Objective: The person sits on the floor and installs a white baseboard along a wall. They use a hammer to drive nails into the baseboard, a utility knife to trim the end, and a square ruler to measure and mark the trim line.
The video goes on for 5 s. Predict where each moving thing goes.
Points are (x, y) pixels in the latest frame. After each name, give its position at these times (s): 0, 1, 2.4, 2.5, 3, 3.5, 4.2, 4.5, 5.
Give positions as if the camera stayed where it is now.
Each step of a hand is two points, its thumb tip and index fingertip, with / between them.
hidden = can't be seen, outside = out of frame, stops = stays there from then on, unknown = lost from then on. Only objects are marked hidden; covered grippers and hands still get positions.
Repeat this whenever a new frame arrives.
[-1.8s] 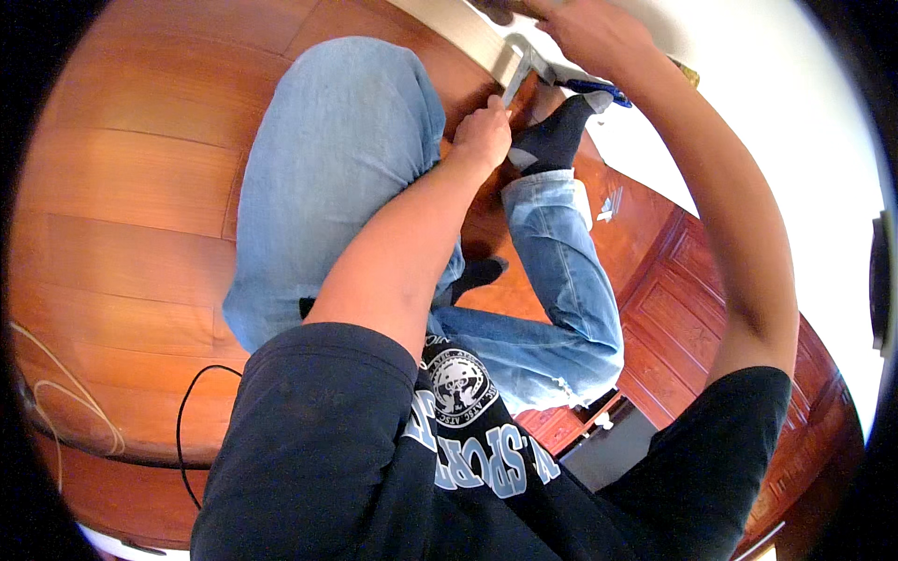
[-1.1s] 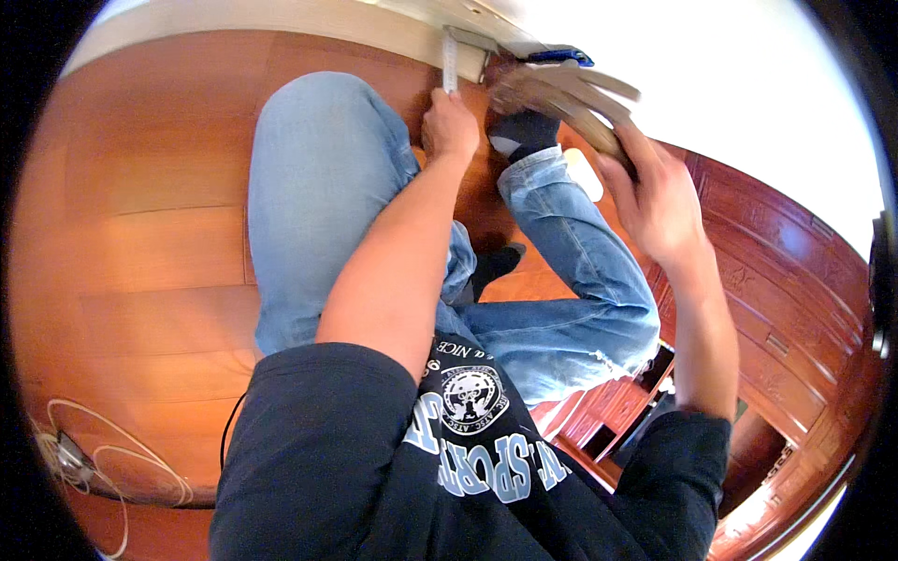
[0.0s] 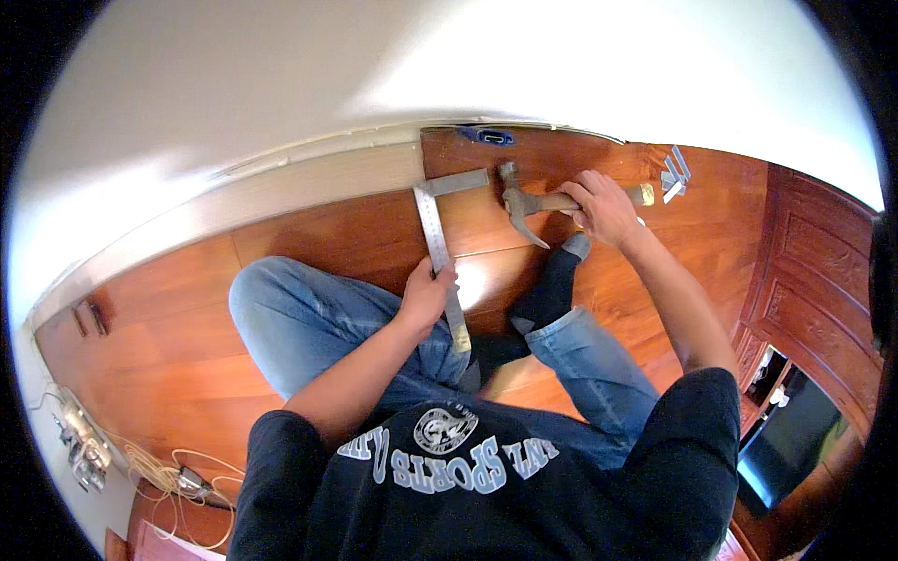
metal square ruler: (435, 238) (472, 287) (465, 273) stops
blue utility knife: (488, 136) (483, 136) (643, 239) (643, 237) (649, 237) (649, 238) (653, 237) (653, 237) (646, 237)
left hand: (453, 264)/(453, 269) (489, 255)/(465, 248) (411, 136)/(391, 131) (421, 138)/(380, 129) (411, 128)/(392, 140) (398, 139)/(389, 137) (406, 131)/(392, 134) (415, 127)/(395, 130) (396, 129)/(386, 125)
right hand: (575, 211)/(567, 189) (449, 126)/(486, 132) (626, 252)/(637, 226) (615, 251)/(635, 224) (619, 245)/(646, 225) (615, 242)/(648, 227) (619, 236)/(648, 226) (621, 232)/(649, 226) (613, 233)/(644, 228)

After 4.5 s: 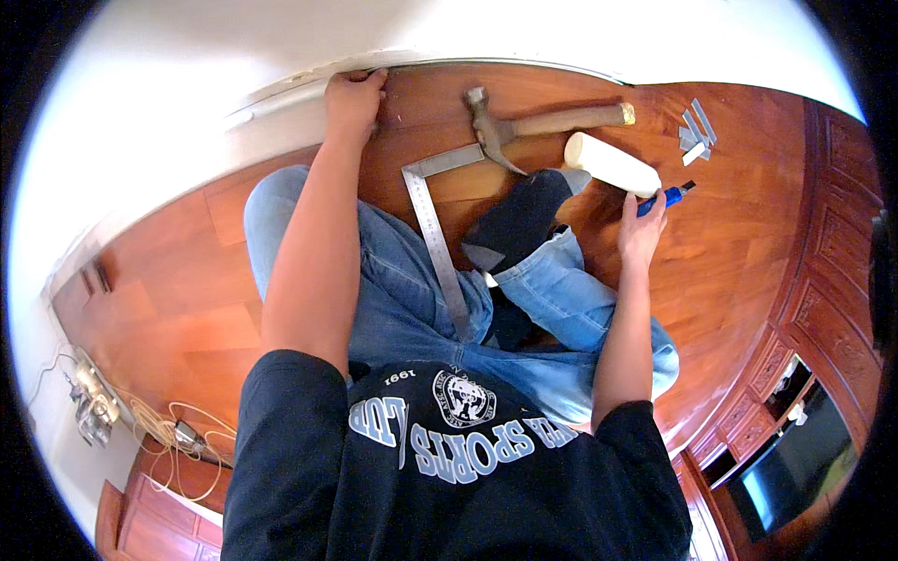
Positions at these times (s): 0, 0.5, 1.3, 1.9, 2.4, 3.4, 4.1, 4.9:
left hand: (384, 73)/(367, 80) (364, 77)/(356, 75) (383, 78)/(370, 75) (453, 122)/(458, 96) (437, 101)/(441, 80) (380, 88)/(391, 76) (380, 53)/(390, 57) (385, 64)/(388, 64)
right hand: (630, 194)/(664, 191) (623, 198)/(660, 195) (620, 198)/(656, 196) (617, 200)/(653, 195) (623, 202)/(660, 198) (635, 202)/(651, 200) (645, 207)/(678, 215) (652, 198)/(670, 195)

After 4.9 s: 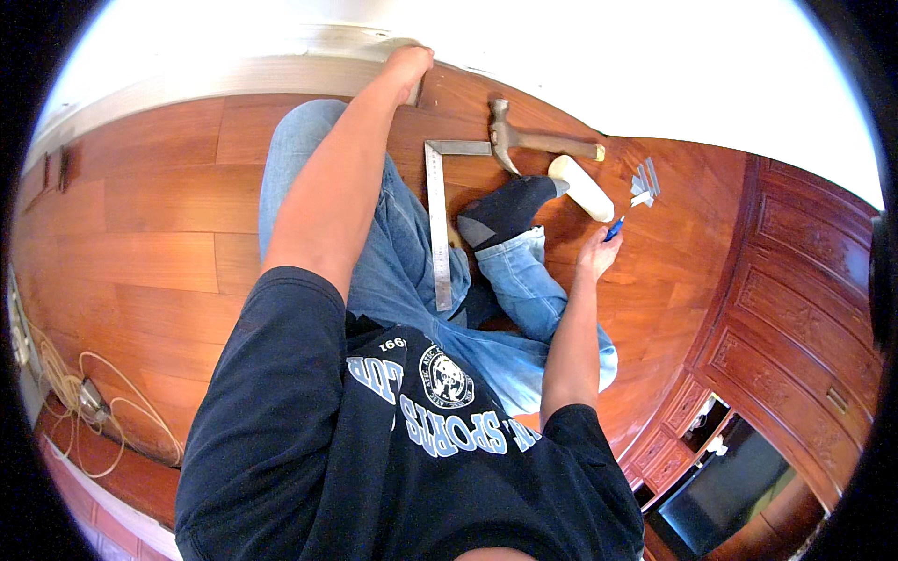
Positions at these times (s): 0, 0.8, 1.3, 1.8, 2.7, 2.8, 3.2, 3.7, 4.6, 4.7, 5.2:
blue utility knife: (615, 230) (603, 225) (596, 229) (591, 233) (571, 242) (568, 228) (509, 97) (512, 119) (462, 127) (461, 127) (460, 115)
left hand: (431, 60)/(427, 62) (438, 58)/(433, 62) (430, 60)/(431, 63) (428, 63)/(429, 60) (458, 168)/(462, 164) (469, 185)/(474, 181) unknown
right hand: (604, 227)/(617, 228) (589, 226)/(603, 232) (580, 228)/(594, 237) (582, 231)/(589, 242) (558, 232)/(561, 227) (551, 222)/(552, 218) (514, 113)/(521, 106) (516, 152)/(516, 143) (452, 121)/(451, 118) (451, 122)/(451, 120) (471, 112)/(459, 109)

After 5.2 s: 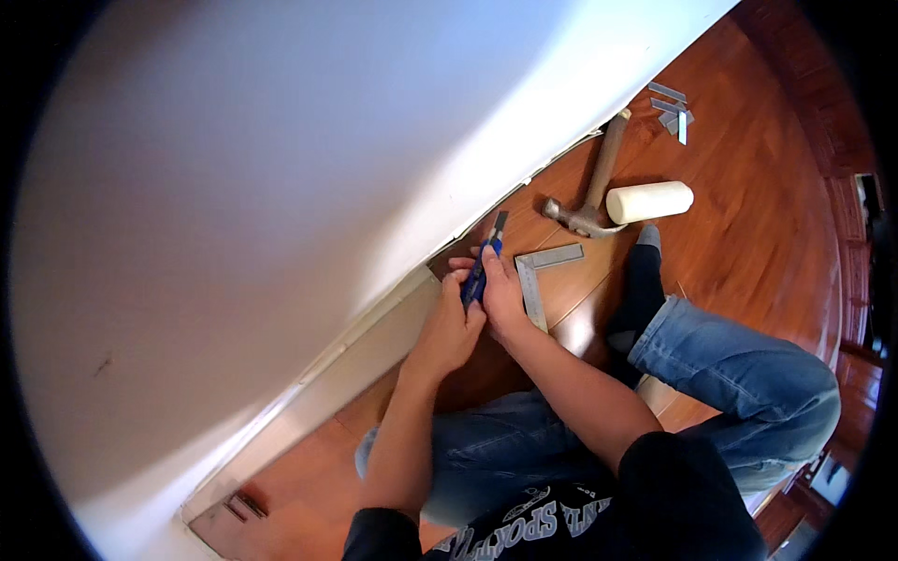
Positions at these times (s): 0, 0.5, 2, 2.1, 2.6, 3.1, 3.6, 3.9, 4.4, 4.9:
blue utility knife: (483, 264) (472, 240) (461, 252) (458, 252) (451, 255) (449, 274) (463, 274) (466, 249) (468, 246) (456, 265)
left hand: (474, 302)/(467, 276) (453, 263)/(452, 263) (441, 275)/(432, 279) (440, 272)/(431, 278) (438, 275)/(425, 285) (434, 296)/(437, 289) (447, 293)/(450, 288) (437, 277)/(440, 279) (439, 273)/(440, 274) (447, 284)/(444, 286)
right hand: (486, 247)/(474, 249) (472, 235)/(454, 243) (461, 242)/(429, 266) (465, 241)/(428, 267) (453, 238)/(428, 261) (467, 248)/(428, 276) (480, 247)/(448, 272) (471, 245)/(436, 271) (473, 240)/(442, 269) (467, 245)/(437, 270)

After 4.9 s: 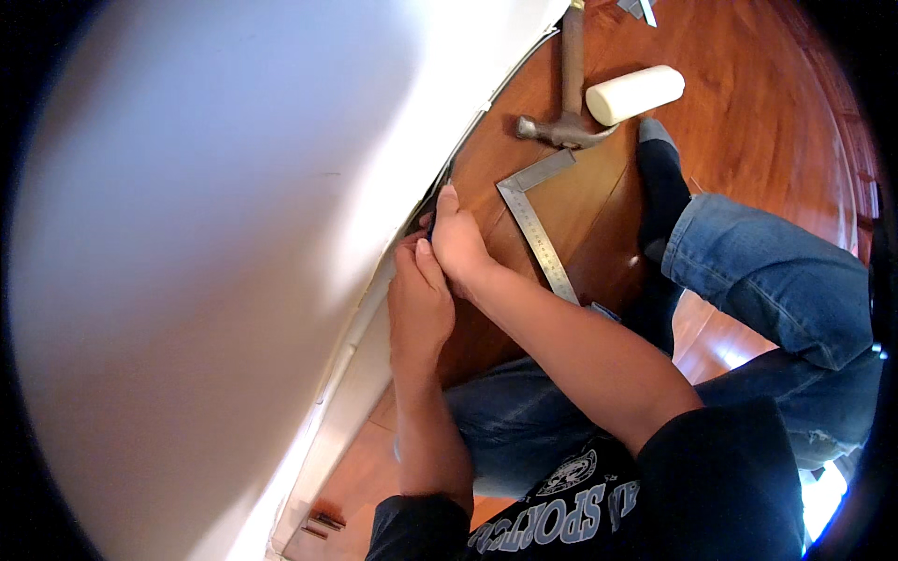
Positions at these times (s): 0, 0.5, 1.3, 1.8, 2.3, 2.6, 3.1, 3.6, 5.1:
blue utility knife: (436, 213) (436, 226) (433, 226) (424, 260) (444, 217) (442, 201) (445, 198) (413, 239) (438, 197)
left hand: (422, 239)/(427, 240) (422, 252)/(422, 252) (418, 257)/(417, 261) (402, 299)/(408, 287) (424, 242)/(431, 236) (418, 243)/(425, 240) (420, 255)/(421, 258) (391, 299)/(399, 289) (406, 248)/(416, 255)
right hand: (445, 189)/(423, 223) (443, 198)/(423, 235) (436, 205)/(416, 236) (435, 229)/(415, 260) (456, 191)/(427, 220) (449, 191)/(429, 225) (443, 200)/(431, 233) (414, 237)/(405, 273) (438, 195)/(427, 230)

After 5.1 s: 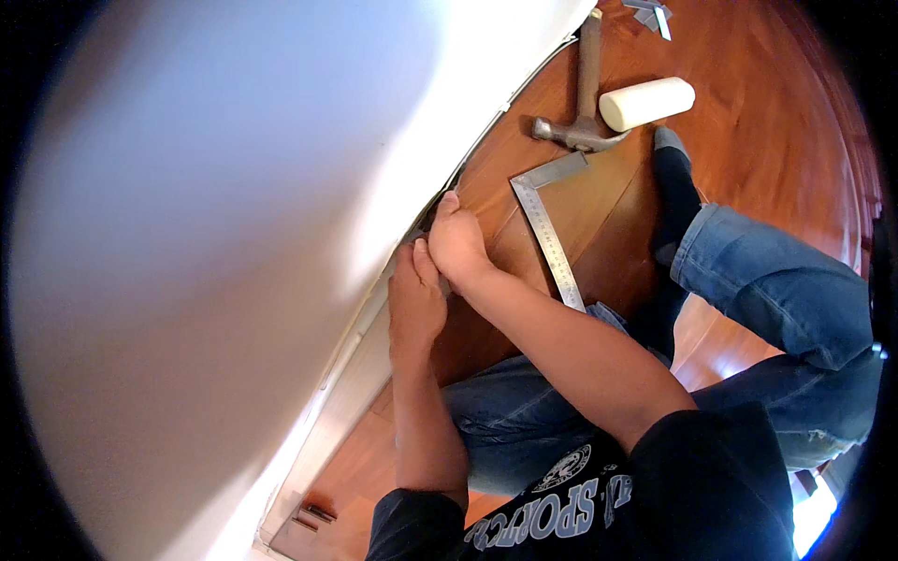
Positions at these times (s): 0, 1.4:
blue utility knife: (449, 194) (436, 220)
left hand: (417, 242)/(425, 251) (413, 278)/(418, 276)
right hand: (449, 192)/(435, 227) (433, 220)/(422, 259)

